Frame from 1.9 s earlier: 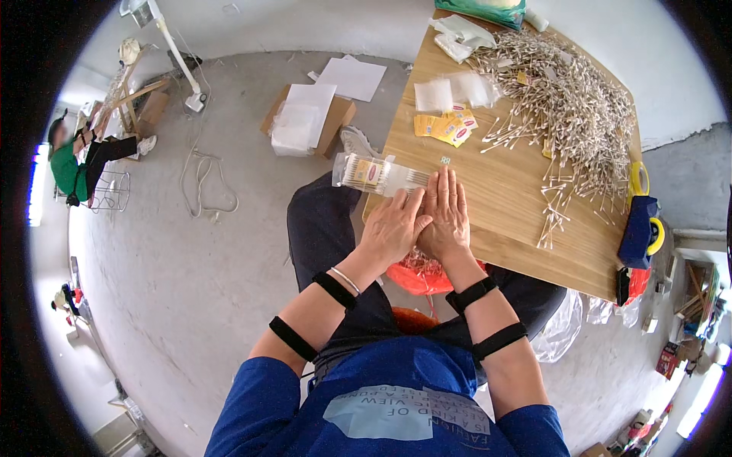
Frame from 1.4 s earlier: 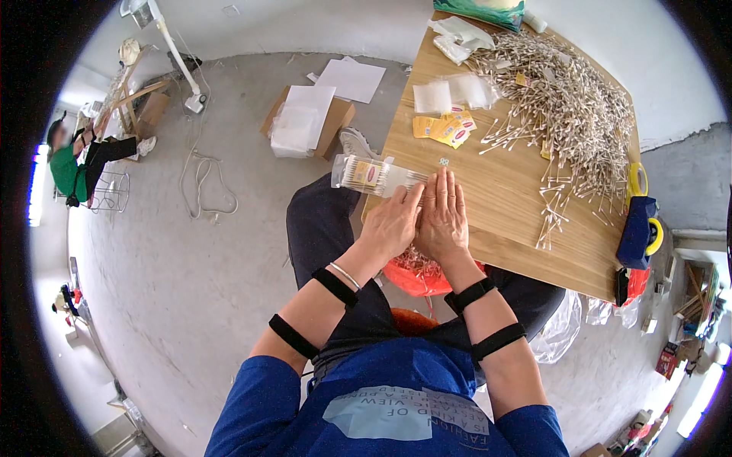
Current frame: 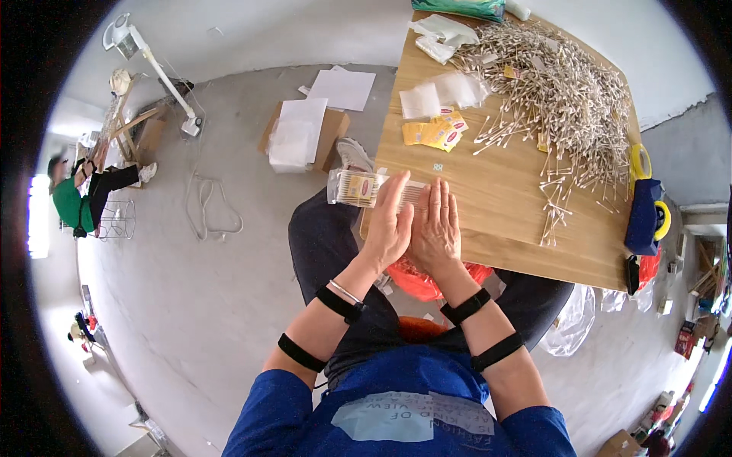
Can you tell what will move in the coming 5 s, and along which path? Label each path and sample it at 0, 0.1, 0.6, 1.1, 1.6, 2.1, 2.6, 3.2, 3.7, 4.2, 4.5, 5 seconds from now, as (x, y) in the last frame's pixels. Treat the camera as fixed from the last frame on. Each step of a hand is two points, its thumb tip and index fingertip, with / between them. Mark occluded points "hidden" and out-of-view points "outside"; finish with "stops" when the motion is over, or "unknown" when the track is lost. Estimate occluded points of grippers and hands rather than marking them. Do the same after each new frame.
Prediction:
bunch of cotton swabs: (415, 194) (414, 194) (409, 198) (408, 197) (395, 198) (387, 197) (393, 194) (381, 192) hidden hidden hidden hidden
left hand: (415, 203)/(404, 172) (412, 198)/(400, 170) (396, 189)/(399, 167) (394, 193)/(395, 170) (345, 170)/(352, 161) (345, 172)/(356, 162) (342, 168)/(348, 156) (348, 173)/(358, 161) (362, 196)/(367, 207) (362, 174)/(362, 177) (370, 173)/(369, 175) (357, 187)/(360, 187)
right hand: (406, 219)/(429, 186) (405, 220)/(429, 187) (397, 223)/(423, 190) (397, 225)/(424, 189) (386, 225)/(414, 185) (371, 222)/(399, 181) (411, 179)/(429, 154) (382, 177)/(396, 148) (383, 174)/(391, 147) (379, 176)/(385, 150) (375, 176)/(377, 154) (370, 174)/(379, 157)

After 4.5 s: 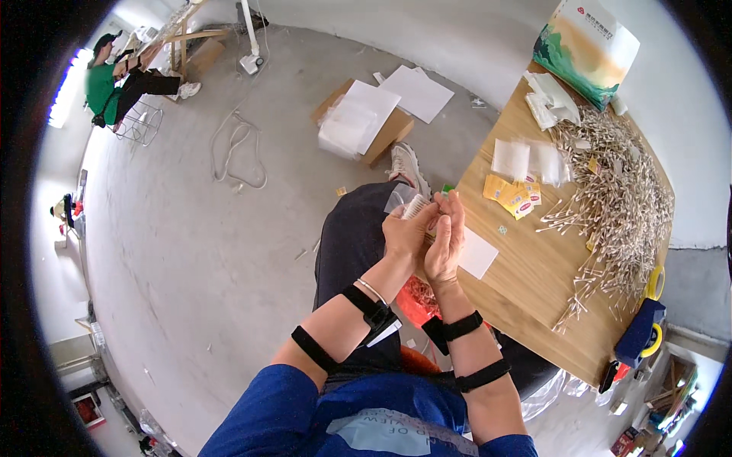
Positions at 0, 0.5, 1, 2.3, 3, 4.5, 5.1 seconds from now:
left hand: (437, 205)/(433, 205) (419, 214)/(420, 213) (428, 214)/(428, 219) (417, 213)/(420, 220) (429, 214)/(429, 216) (409, 213)/(411, 216) (421, 208)/(422, 209)

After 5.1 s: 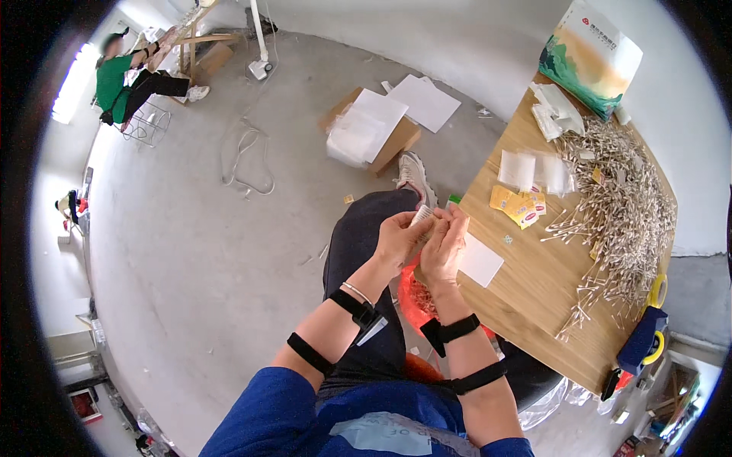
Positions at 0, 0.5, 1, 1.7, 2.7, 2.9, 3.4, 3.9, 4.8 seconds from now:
left hand: (428, 217)/(429, 218) (428, 204)/(433, 216) (431, 206)/(433, 219) (424, 204)/(432, 219) (430, 209)/(424, 219) (430, 205)/(429, 219) (430, 202)/(431, 218) (434, 204)/(432, 212) (427, 196)/(418, 210)
right hand: (444, 219)/(450, 204) (444, 222)/(451, 203) (442, 221)/(452, 201) (442, 220)/(445, 207) (443, 226)/(452, 205) (443, 226)/(454, 205) (447, 221)/(453, 204) (447, 223)/(456, 204) (446, 239)/(468, 225)

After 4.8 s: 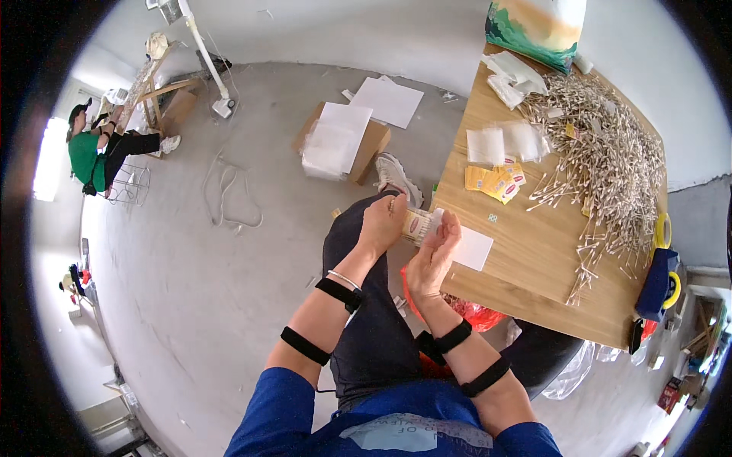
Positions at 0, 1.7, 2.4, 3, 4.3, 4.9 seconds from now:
clear cotton swab bag with yellow label: (419, 224) (432, 249) (480, 292) (479, 332) (487, 315) (486, 310)
left hand: (403, 195)/(398, 210) (413, 221)/(414, 235) (480, 274)/(483, 273) (492, 339)/(502, 308) (504, 319)/(510, 310) (503, 316)/(500, 313)
right hand: (431, 233)/(450, 213) (468, 224)/(428, 219) (520, 250)/(511, 262) (476, 307)/(481, 301) (506, 314)/(510, 301) (502, 306)/(512, 302)

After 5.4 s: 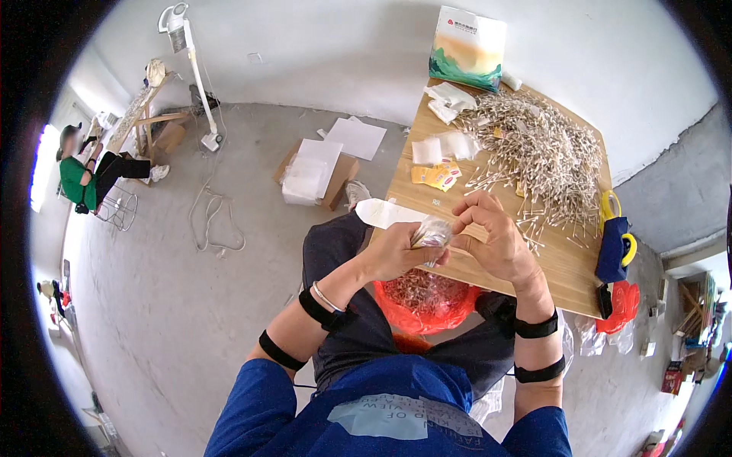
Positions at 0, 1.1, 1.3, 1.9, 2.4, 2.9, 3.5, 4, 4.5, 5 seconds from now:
left hand: (443, 252)/(443, 247) (451, 252)/(451, 238) (451, 242)/(449, 221) (439, 250)/(443, 237) (435, 235)/(443, 237) (438, 242)/(442, 240) (441, 243)/(440, 241) (438, 242)/(436, 245) (432, 234)/(437, 237) (443, 250)/(444, 232)
right hand: (452, 244)/(460, 231) (447, 248)/(448, 225) (451, 243)/(451, 229) (442, 244)/(444, 241) (443, 241)/(444, 240) (441, 245)/(443, 243) (442, 245)/(444, 242) (442, 248)/(443, 249) (443, 244)/(444, 244) (451, 250)/(454, 241)

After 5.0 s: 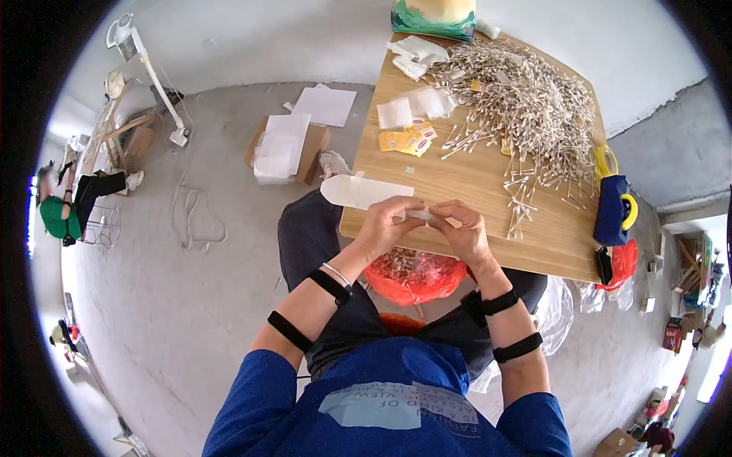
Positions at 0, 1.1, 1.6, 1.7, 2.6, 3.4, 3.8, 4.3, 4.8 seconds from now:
left hand: (422, 224)/(421, 204) (419, 233)/(429, 224) (415, 230)/(425, 216) (417, 228)/(428, 213) (421, 225)/(424, 209) (425, 224)/(423, 213) (422, 221)/(425, 210) (424, 212)/(425, 209) (432, 223)/(432, 211)
right hand: (430, 223)/(433, 213) (442, 241)/(436, 222) (440, 233)/(434, 218) (439, 233)/(436, 218) (438, 228)/(437, 212) (440, 229)/(438, 217) (439, 226)/(437, 214) (434, 215)/(438, 210) (436, 215)/(441, 213)

